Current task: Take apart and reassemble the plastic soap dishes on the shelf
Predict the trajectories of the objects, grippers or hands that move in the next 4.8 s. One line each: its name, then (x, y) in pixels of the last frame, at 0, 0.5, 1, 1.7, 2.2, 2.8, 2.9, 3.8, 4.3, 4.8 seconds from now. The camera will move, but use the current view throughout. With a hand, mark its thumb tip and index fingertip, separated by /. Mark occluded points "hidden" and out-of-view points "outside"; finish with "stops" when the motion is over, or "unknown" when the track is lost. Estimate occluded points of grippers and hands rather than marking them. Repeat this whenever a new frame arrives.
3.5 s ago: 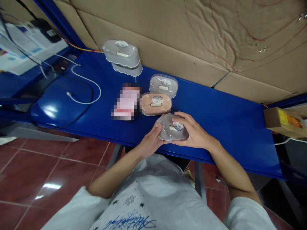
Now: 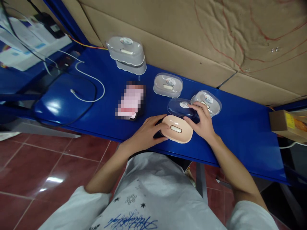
peach soap dish tray: (177, 129) (176, 130) (172, 126) (177, 116) (181, 115) (181, 115) (181, 115) (184, 116) (193, 114) (170, 122)
clear soap dish lid with sticker: (182, 107) (182, 106) (187, 98) stops
cream soap dish base: (177, 130) (176, 131) (174, 128) (169, 137) (170, 137) (172, 129) (171, 128) (155, 119) (164, 123) (156, 124)
left hand: (166, 137)/(169, 129) (167, 140)/(169, 123) (168, 137)/(166, 115) (161, 148)/(167, 123) (163, 151)/(170, 129) (171, 135)/(173, 120) (166, 128)/(175, 126) (138, 115)/(144, 113) (151, 117)/(155, 115) (155, 115)/(167, 114)
right hand: (186, 117)/(188, 106) (186, 116)/(188, 106) (175, 141)/(171, 121) (180, 129)/(176, 119) (174, 152)/(170, 133) (173, 148)/(168, 145) (174, 148)/(168, 141) (183, 127)/(181, 117) (193, 117)/(194, 111) (174, 138)/(167, 131)

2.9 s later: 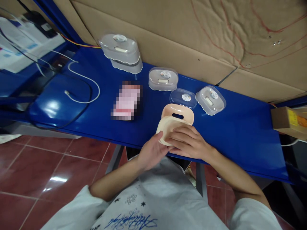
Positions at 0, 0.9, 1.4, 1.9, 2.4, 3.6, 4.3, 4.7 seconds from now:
peach soap dish tray: (178, 114) (182, 116) (191, 114) (168, 122) (169, 123) stops
clear soap dish lid with sticker: (183, 98) (183, 98) (183, 98) (183, 98) (183, 98) (186, 106) (171, 121) (170, 124)
cream soap dish base: (168, 129) (152, 120) (162, 124) (153, 125) (169, 124) (169, 123) hidden hidden
left hand: (163, 129)/(173, 126) (133, 117)/(140, 114) (147, 118)/(152, 115) (152, 116)/(165, 114) (154, 116)/(163, 114) (155, 116)/(164, 113) (155, 117)/(168, 115) (154, 118)/(168, 116)
right hand: (172, 150)/(165, 143) (181, 127)/(179, 117) (191, 117)/(192, 111) (172, 139)/(165, 132) (185, 126)/(178, 111) (186, 115)/(190, 100) (170, 138)/(175, 114) (171, 141)/(175, 117)

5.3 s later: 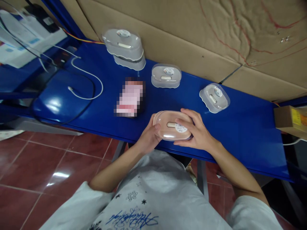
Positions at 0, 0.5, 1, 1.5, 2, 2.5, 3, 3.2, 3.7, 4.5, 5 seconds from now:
peach soap dish tray: (172, 126) (173, 124) (173, 126) (176, 116) (173, 118) (195, 81) stops
clear soap dish lid with sticker: (173, 125) (175, 123) (174, 124) (177, 114) (175, 116) (196, 78) stops
gray soap dish tray: (214, 98) (214, 98) (214, 98) (214, 98) (214, 98) (213, 98) (207, 117) (183, 128) (174, 133) (177, 119) (182, 112)
clear soap dish lid with sticker: (215, 96) (215, 96) (215, 96) (215, 96) (215, 96) (214, 95) (209, 114) (184, 125) (184, 108) (190, 97) (190, 97)
left hand: (160, 123)/(164, 117) (157, 113)/(169, 115) (164, 128)/(163, 113) (168, 129)/(156, 108) (169, 129)/(165, 115) (169, 128)/(169, 118) (174, 132)/(171, 117) (181, 141)/(175, 115) (170, 148)/(175, 118) (171, 143)/(169, 109) (168, 136)/(167, 108)
right hand: (174, 145)/(174, 120) (175, 141)/(177, 117) (176, 146)/(180, 115) (179, 131)/(185, 103) (176, 133)/(171, 128) (199, 108)/(208, 91) (206, 127)/(212, 111) (190, 140)/(187, 123) (188, 121)/(186, 106) (181, 133)/(176, 121) (174, 153)/(170, 129)

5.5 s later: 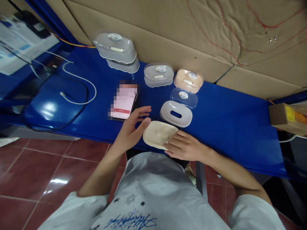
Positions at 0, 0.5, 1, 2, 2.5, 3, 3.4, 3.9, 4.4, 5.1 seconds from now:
gray soap dish tray: (176, 114) (177, 110) (181, 106) (165, 131) (163, 131) (166, 128) (166, 128) (167, 129) (168, 127) (172, 108)
clear soap dish lid with sticker: (184, 98) (184, 98) (184, 98) (183, 111) (165, 132) (167, 126) (167, 126) (167, 126) (169, 124) (172, 105)
cream soap dish base: (159, 135) (153, 121) (148, 118) (164, 131) hidden hidden hidden hidden hidden hidden
left hand: (150, 118)/(151, 108) (128, 106)/(155, 108) (124, 106)/(147, 106) (155, 118)/(164, 118) (150, 117)/(167, 118) (151, 119)/(166, 120) (150, 117)/(169, 119) (149, 116)/(169, 118) (152, 118)/(158, 111) (173, 140)/(177, 132)
right hand: (165, 151)/(165, 147) (175, 136)/(171, 119) (183, 124)/(180, 112) (180, 119)/(181, 105) (163, 148)/(160, 129) (166, 145)/(163, 123) (168, 144)/(166, 123) (167, 145)/(162, 126) (170, 140)/(166, 121) (175, 148)/(180, 146)

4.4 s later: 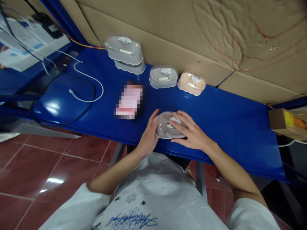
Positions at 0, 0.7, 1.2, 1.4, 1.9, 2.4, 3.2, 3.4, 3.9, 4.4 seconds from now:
gray soap dish tray: (171, 127) (175, 109) (180, 96) (180, 96) (190, 99) (165, 88) stops
clear soap dish lid with sticker: (172, 123) (175, 106) (180, 93) (180, 93) (191, 97) (166, 85) stops
gray soap dish tray: (164, 78) (164, 78) (170, 75) (166, 78) (164, 117) (175, 125) (174, 134) (171, 127) (178, 118) (183, 114)
clear soap dish lid with sticker: (164, 75) (164, 75) (170, 71) (167, 75) (164, 113) (175, 121) (186, 108) (192, 100) stops
cream soap dish base: hidden hidden hidden hidden hidden hidden (174, 133) (170, 131) (166, 140) (168, 131)
left hand: (157, 117)/(162, 111) (176, 139)/(179, 132) (166, 87)/(170, 72) (166, 88)/(165, 75) (161, 126)/(165, 116) (169, 134)/(175, 122) (169, 145)/(168, 118) (170, 141)/(162, 112) (157, 147)/(162, 121) (168, 146)/(159, 114)
right hand: (173, 140)/(170, 120) (178, 147)/(183, 146) (175, 132)/(179, 135) (176, 127)/(174, 117) (193, 110)/(194, 114) (184, 127)/(181, 112) (178, 135)/(174, 118) (172, 143)/(166, 131) (179, 128)/(173, 122) (171, 150)/(167, 139)

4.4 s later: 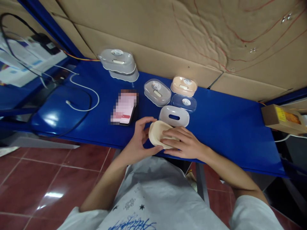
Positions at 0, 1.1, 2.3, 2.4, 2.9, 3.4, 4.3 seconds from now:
gray soap dish tray: (174, 117) (163, 128) (163, 126) (163, 126) (162, 125) (163, 126) (164, 128)
clear soap dish lid with sticker: (184, 103) (184, 103) (184, 103) (184, 103) (184, 103) (182, 104) (165, 125)
cream soap dish base: (162, 134) (163, 128) (163, 127) (163, 126) (162, 125) (163, 126) hidden
left hand: (161, 149)/(152, 118) (147, 120)/(157, 120) (152, 124)/(156, 117) (152, 124)/(157, 116) (147, 120)/(157, 117) (149, 119)/(157, 117) (150, 119)/(162, 119)
right hand: (165, 153)/(161, 142) (167, 142)/(158, 140) (169, 139)/(162, 137) (169, 139)/(161, 137) (169, 138)/(158, 135) (184, 116)/(181, 103) (168, 142)/(163, 126)

